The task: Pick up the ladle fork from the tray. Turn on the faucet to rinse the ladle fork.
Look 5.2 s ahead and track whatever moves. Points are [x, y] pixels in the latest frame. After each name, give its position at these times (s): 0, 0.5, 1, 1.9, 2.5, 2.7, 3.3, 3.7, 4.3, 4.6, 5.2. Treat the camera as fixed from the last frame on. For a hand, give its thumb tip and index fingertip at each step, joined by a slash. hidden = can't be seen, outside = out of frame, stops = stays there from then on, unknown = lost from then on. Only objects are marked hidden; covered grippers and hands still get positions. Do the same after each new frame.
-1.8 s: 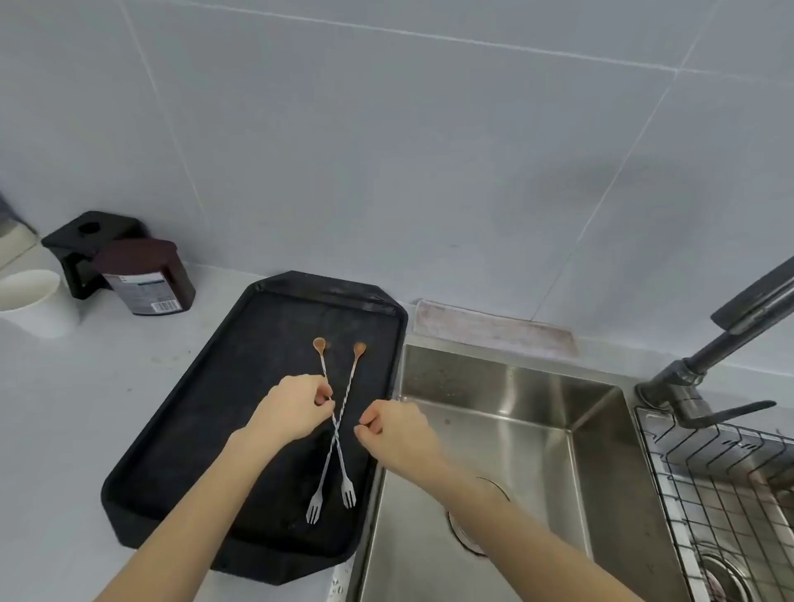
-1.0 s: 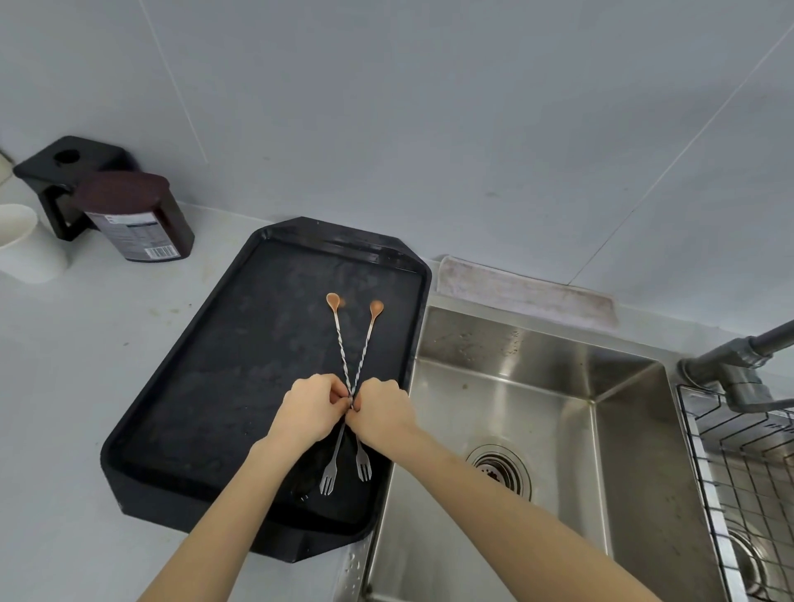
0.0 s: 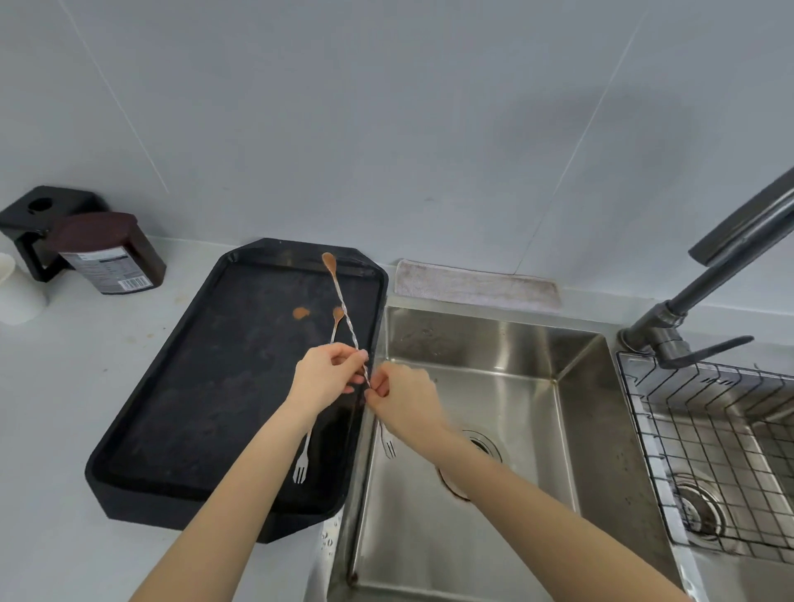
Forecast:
twisted steel ladle fork: [359, 354] [477, 382] [543, 417] [545, 430] [575, 422] [579, 419] [579, 425] [579, 430] [582, 442] [589, 432] [590, 417]
left hand: [363, 349]/[366, 356] [480, 370]/[481, 372] [541, 389]/[550, 394] [549, 400]/[554, 404] [573, 379]/[574, 381] [577, 378]/[580, 381] [574, 383]/[579, 383] [577, 387]/[579, 390] [579, 399]/[588, 401] [587, 398]/[602, 402] [592, 367]/[607, 369]
right hand: [372, 384]/[371, 382] [495, 424]/[488, 423] [548, 461]/[548, 461] [545, 478]/[535, 472] [722, 343]/[750, 336] [724, 336]/[735, 330] [723, 347]/[730, 343] [680, 359]/[684, 339] [586, 375]/[579, 368] [593, 368]/[581, 351] [596, 351]/[581, 341]

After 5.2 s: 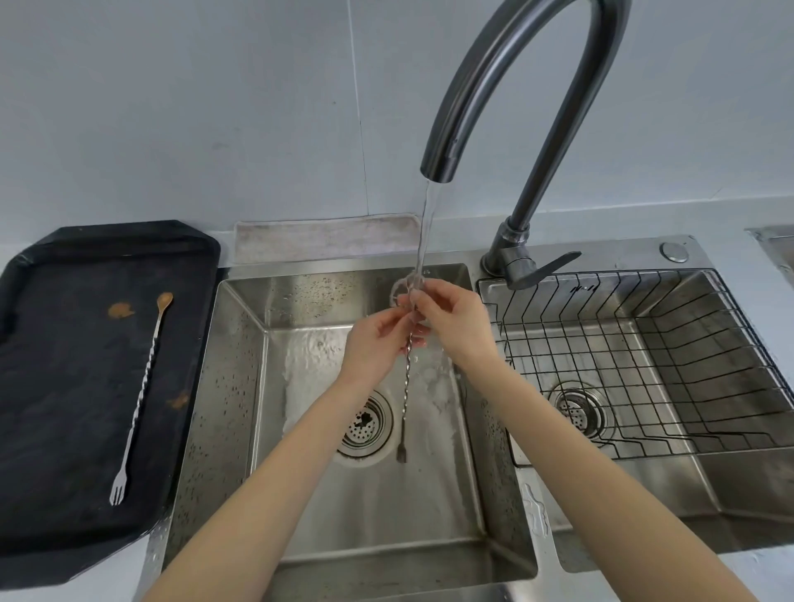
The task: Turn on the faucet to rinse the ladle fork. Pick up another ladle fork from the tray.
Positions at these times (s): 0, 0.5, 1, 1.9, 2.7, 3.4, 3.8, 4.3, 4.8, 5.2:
twisted steel ladle fork: [408, 366] [426, 354] [417, 347] [409, 310] [404, 389] [397, 419] [396, 417] [397, 424] stops
left hand: [415, 310]/[430, 310] [422, 306]/[438, 310] [428, 321]/[433, 319] [417, 331]/[427, 315] [403, 393]/[405, 389] [390, 425]/[397, 419] [387, 420]/[396, 416] [332, 370]/[339, 362] [164, 357]/[155, 346] [144, 396]/[123, 399]
right hand: [415, 292]/[404, 283] [418, 267]/[416, 276] [413, 251]/[417, 258] [414, 233]/[402, 236] [403, 371]/[404, 356] [400, 407]/[401, 397] [398, 407]/[397, 401] [371, 370]/[366, 366] [201, 337]/[204, 346] [135, 366]/[150, 376]

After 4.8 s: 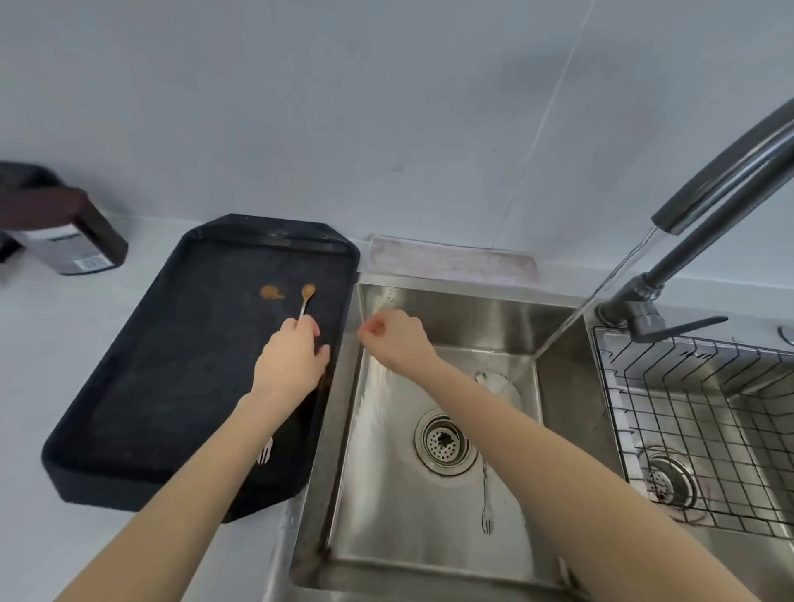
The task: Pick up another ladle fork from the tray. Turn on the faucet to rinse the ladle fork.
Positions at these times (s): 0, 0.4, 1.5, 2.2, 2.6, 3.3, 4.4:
twisted steel ladle fork: [287, 371] [287, 371] [318, 332] [496, 350] [532, 365] [557, 364] [553, 352]
left hand: [325, 339]/[315, 329] [291, 371]/[269, 370] [319, 341]/[313, 339] [473, 370]/[477, 371] [510, 385]/[512, 386] [554, 370]/[547, 383] [558, 347]/[559, 346]
right hand: [365, 328]/[358, 337] [295, 343]/[303, 354] [318, 322]/[322, 329] [520, 326]/[516, 317] [571, 321]/[566, 307] [575, 300]/[567, 287] [573, 290]/[570, 277]

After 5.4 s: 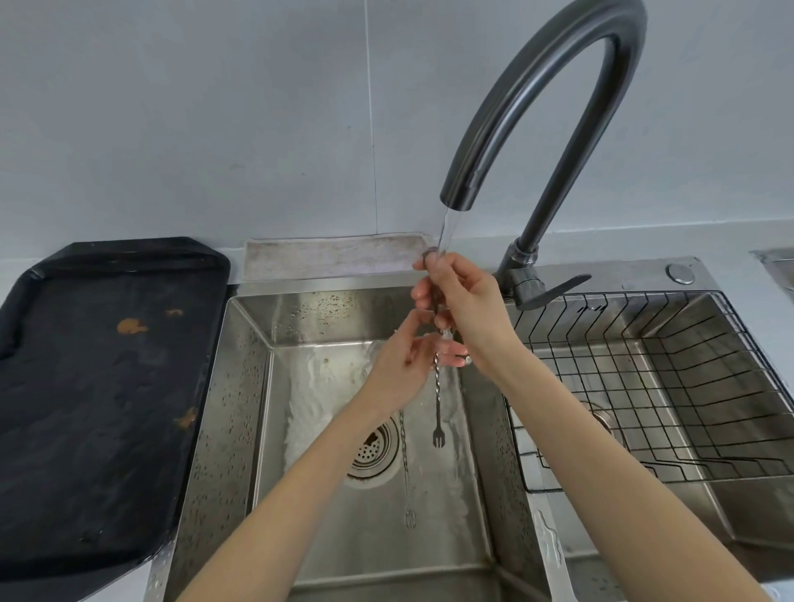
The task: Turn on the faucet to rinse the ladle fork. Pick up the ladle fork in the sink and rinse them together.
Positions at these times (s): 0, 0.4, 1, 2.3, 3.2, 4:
twisted steel ladle fork: [437, 350] [420, 334] [441, 351] [425, 337] [407, 365] [349, 436]
left hand: [432, 331]/[453, 327] [429, 304]/[449, 313] [442, 315]/[459, 337] [434, 295]/[448, 298] [414, 338]/[421, 339] [352, 424]/[352, 422]
right hand: [428, 256]/[413, 269] [431, 261]/[420, 250] [420, 261]/[421, 253] [432, 245]/[414, 232] [419, 268]/[403, 273] [407, 412]/[406, 415]

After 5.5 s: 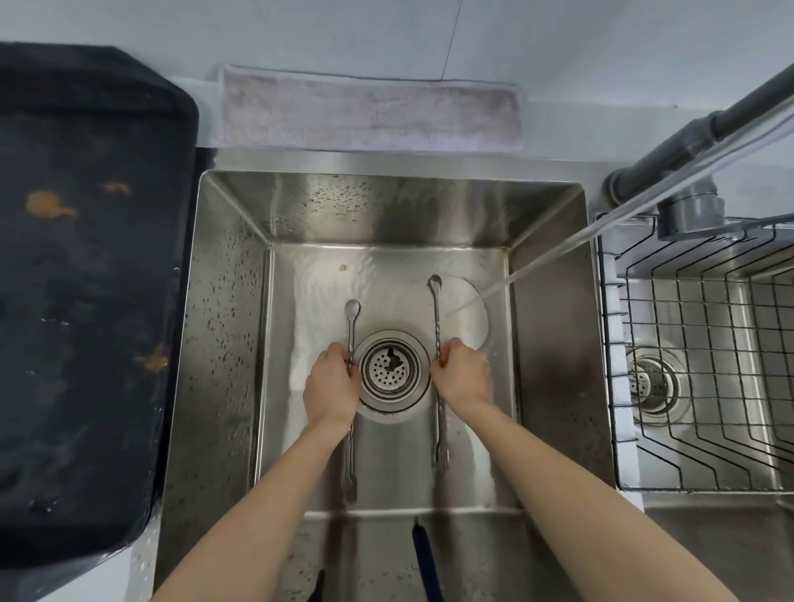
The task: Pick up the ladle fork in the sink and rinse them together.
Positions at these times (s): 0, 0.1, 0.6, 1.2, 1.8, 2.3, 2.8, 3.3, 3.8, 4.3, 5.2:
twisted steel ladle fork: [439, 371] [441, 368] [459, 343] [503, 310] [491, 329] [511, 328] [519, 320] [526, 329] [572, 341] [544, 324] [504, 336]
twisted steel ladle fork: [351, 395] [349, 393] [380, 353] [489, 302] [495, 326] [510, 326] [516, 320] [512, 326] [527, 335] [550, 322] [504, 334]
left hand: [349, 363]/[347, 356] [350, 360]/[346, 354] [387, 313]/[391, 315] [491, 249]/[511, 270] [534, 238]/[538, 233] [539, 225]/[584, 194] [576, 219]/[609, 199] [518, 194]/[555, 173] [562, 213]/[609, 169] [589, 195]/[643, 167] [511, 258]/[532, 227]
right hand: [443, 358]/[445, 353] [442, 358]/[446, 351] [454, 336]/[455, 337] [504, 292]/[479, 292] [487, 320]/[465, 313] [494, 320]/[478, 320] [501, 314]/[480, 303] [533, 227]/[527, 192] [602, 187]/[596, 194] [606, 203]/[606, 171] [498, 296]/[480, 295]

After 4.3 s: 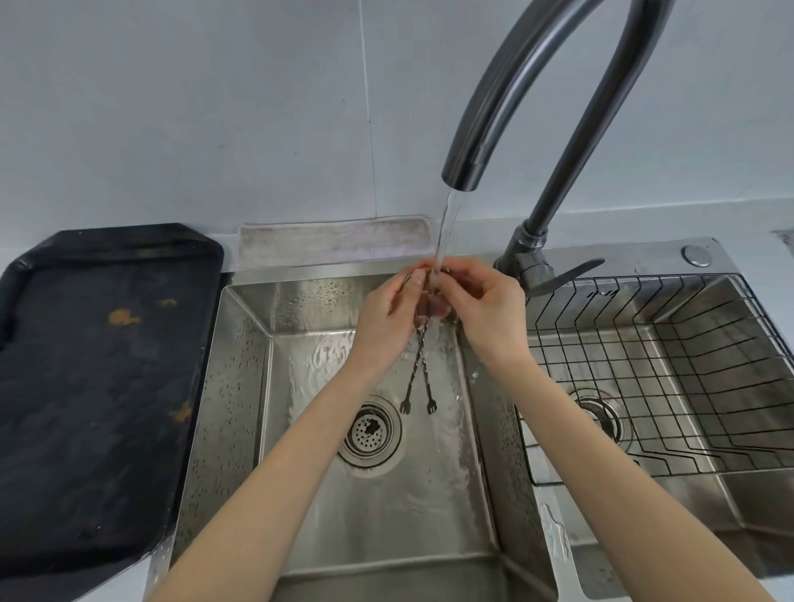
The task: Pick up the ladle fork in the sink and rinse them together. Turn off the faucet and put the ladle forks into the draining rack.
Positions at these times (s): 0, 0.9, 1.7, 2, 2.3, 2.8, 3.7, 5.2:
twisted steel ladle fork: [419, 344] [421, 367] [435, 363] [433, 367] [429, 362] [431, 362] [444, 368] [436, 386]
twisted steel ladle fork: [421, 341] [418, 365] [431, 364] [420, 361] [415, 358] [413, 359] [430, 367] [418, 385]
left hand: [424, 270]/[444, 254] [411, 313]/[419, 293] [435, 326]/[435, 328] [425, 314]/[434, 309] [426, 310]/[432, 302] [423, 306]/[433, 302] [434, 307]/[441, 301] [418, 316]/[427, 311]
right hand: [436, 273]/[427, 257] [411, 340]/[403, 342] [429, 341]/[421, 339] [421, 341]/[422, 342] [417, 346]/[424, 351] [426, 342]/[420, 349] [590, 264]/[584, 256] [423, 361]/[433, 371]

